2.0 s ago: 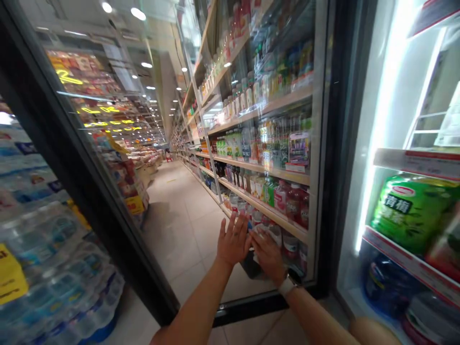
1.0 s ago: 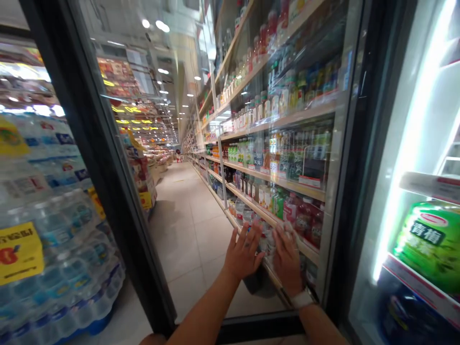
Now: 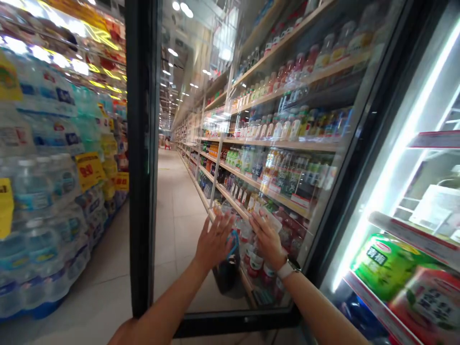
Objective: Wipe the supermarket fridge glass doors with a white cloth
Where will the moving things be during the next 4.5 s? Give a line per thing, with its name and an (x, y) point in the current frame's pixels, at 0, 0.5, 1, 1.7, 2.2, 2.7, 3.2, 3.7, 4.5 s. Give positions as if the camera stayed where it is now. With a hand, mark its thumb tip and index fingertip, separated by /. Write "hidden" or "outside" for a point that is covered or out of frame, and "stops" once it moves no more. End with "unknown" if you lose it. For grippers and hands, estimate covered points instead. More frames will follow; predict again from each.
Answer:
white cloth: (267, 222) (246, 241) (244, 248) (246, 228) (254, 212) (243, 254) (257, 218) (245, 252) (241, 259)
left hand: (235, 240)/(238, 221) (228, 238)/(229, 220) (229, 242)/(229, 222) (229, 244)/(229, 223) (229, 242)/(227, 221) (230, 245)/(229, 223) stops
right hand: (262, 233)/(249, 220) (248, 249)/(232, 244) (245, 257)/(229, 251) (245, 240)/(231, 229) (250, 224)/(239, 211) (244, 264)/(230, 258) (252, 228)/(240, 216) (245, 260)/(231, 255) (244, 270)/(228, 266)

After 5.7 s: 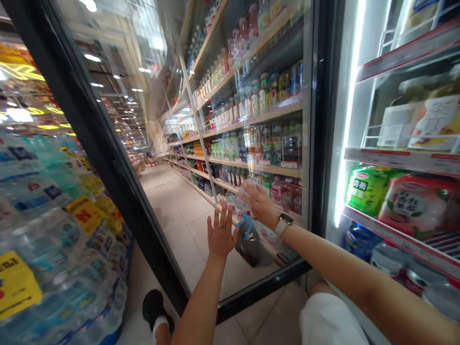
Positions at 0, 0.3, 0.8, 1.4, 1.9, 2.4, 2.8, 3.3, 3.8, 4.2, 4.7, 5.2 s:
white cloth: (250, 193) (246, 201) (250, 199) (250, 223) (255, 180) (253, 232) (249, 186) (252, 233) (249, 199) (238, 212) (239, 216) (235, 223)
right hand: (253, 202)/(237, 196) (249, 209)/(235, 202) (249, 209)/(235, 204) (251, 231)/(238, 227) (255, 190)/(240, 180) (256, 238)/(241, 237) (252, 196)/(237, 187) (255, 239)/(241, 238) (251, 209)/(240, 197) (238, 235)/(234, 212) (245, 198)/(231, 185) (241, 198)/(231, 183)

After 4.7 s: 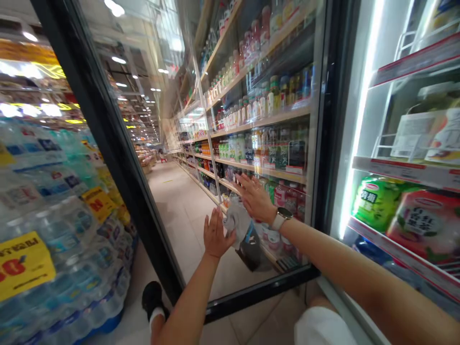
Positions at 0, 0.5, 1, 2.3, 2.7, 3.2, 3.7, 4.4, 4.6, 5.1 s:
white cloth: (236, 218) (233, 225) (223, 209) (217, 217) (220, 217) (217, 229) (214, 230) (230, 232) (223, 225) (233, 238)
left hand: (233, 228)/(221, 214) (247, 236)/(246, 220) (234, 215)/(223, 198) (221, 232)/(226, 212) (225, 225)/(227, 209) (206, 230)/(210, 218) (213, 238)/(211, 225) (229, 240)/(236, 229) (215, 229)/(226, 219) (226, 244)/(238, 236)
right hand: (243, 201)/(231, 187) (240, 200)/(230, 185) (239, 201)/(231, 186) (243, 215)/(236, 202) stops

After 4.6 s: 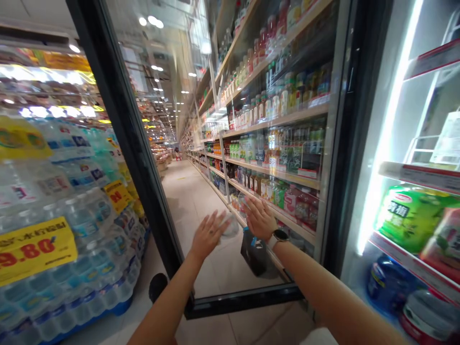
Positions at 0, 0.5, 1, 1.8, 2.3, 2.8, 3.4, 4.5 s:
white cloth: (226, 225) (236, 240) (206, 205) (205, 210) (237, 251) (207, 206) (233, 236) (219, 218)
left hand: (218, 229)/(229, 219) (228, 245)/(241, 238) (202, 215)/(205, 201) (201, 221)/(205, 206) (229, 256)/(243, 249) (203, 215)/(206, 200) (223, 241)/(235, 233) (210, 226)/(220, 216)

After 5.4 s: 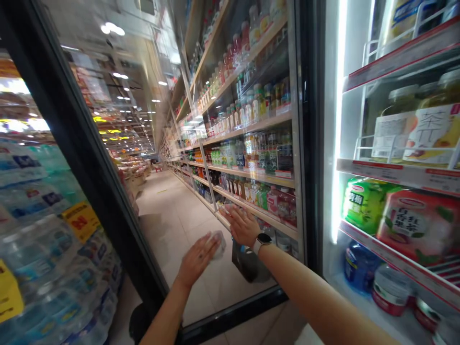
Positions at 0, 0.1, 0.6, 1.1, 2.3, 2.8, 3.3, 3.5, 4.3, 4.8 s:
white cloth: (215, 244) (199, 236) (209, 236) (194, 225) (198, 225) (224, 251) (210, 229) (225, 248) (205, 225) (214, 248)
left hand: (208, 252)/(220, 242) (192, 242)/(202, 231) (203, 246)/(210, 233) (191, 235)/(196, 221) (193, 234)/(199, 221) (216, 257)/(229, 248) (202, 236)/(212, 225) (218, 260)/(230, 251) (203, 233)/(206, 222) (207, 254)/(214, 243)
right hand: (231, 225)/(222, 213) (231, 225)/(222, 213) (231, 226)/(222, 213) (231, 225)/(222, 212) (231, 225)/(222, 213) (231, 225)/(222, 213) (231, 226)/(222, 214) (231, 227)/(222, 214) (230, 236)/(223, 220) (226, 239)/(224, 222)

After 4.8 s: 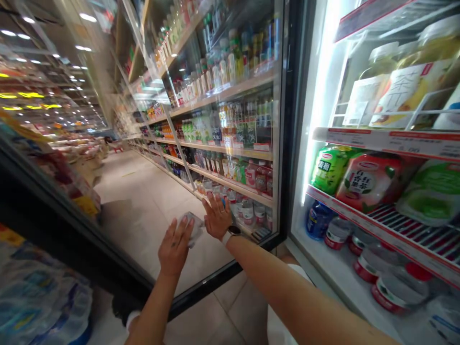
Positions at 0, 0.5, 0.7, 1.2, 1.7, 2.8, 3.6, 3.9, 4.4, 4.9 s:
white cloth: (191, 228) (189, 225) (194, 238) (182, 209) (183, 219) (184, 200) (186, 203) (198, 232) (182, 203) (196, 238)
left hand: (184, 235)/(191, 223) (182, 233)/(191, 221) (183, 247)/(197, 234) (174, 220)/(181, 205) (173, 230)/(182, 215) (175, 210)/(179, 194) (176, 215)/(182, 199) (187, 242)/(199, 229) (174, 214)/(179, 199) (187, 247)/(199, 235)

